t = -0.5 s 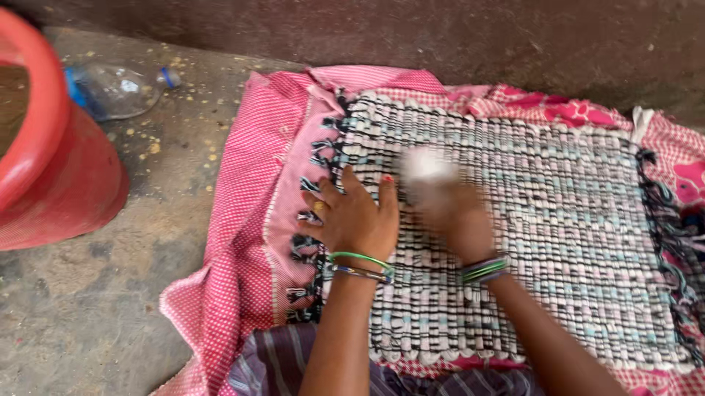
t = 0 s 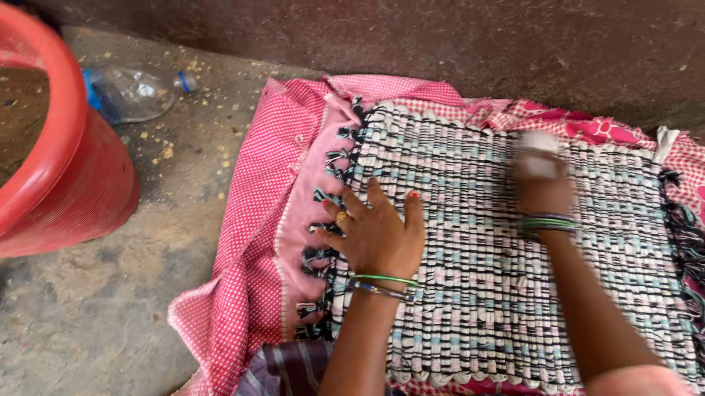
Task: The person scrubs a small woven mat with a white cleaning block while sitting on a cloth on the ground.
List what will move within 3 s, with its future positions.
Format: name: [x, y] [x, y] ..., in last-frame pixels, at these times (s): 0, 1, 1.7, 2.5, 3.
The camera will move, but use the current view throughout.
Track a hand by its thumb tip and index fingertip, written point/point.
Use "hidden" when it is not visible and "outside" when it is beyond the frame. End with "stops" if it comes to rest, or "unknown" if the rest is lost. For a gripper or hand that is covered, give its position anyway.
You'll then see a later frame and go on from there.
white cleaning block: [538, 154] [330, 174] [326, 338] [423, 353] [473, 354]
left hand: [414, 197]/[368, 181] [406, 192]/[343, 185] [406, 221]/[367, 204] [412, 238]/[381, 228] [426, 251]/[405, 234]
right hand: [521, 161]/[541, 151] [351, 198]/[341, 178] [355, 383]/[353, 348] [418, 390]/[429, 356] [464, 389]/[463, 368]

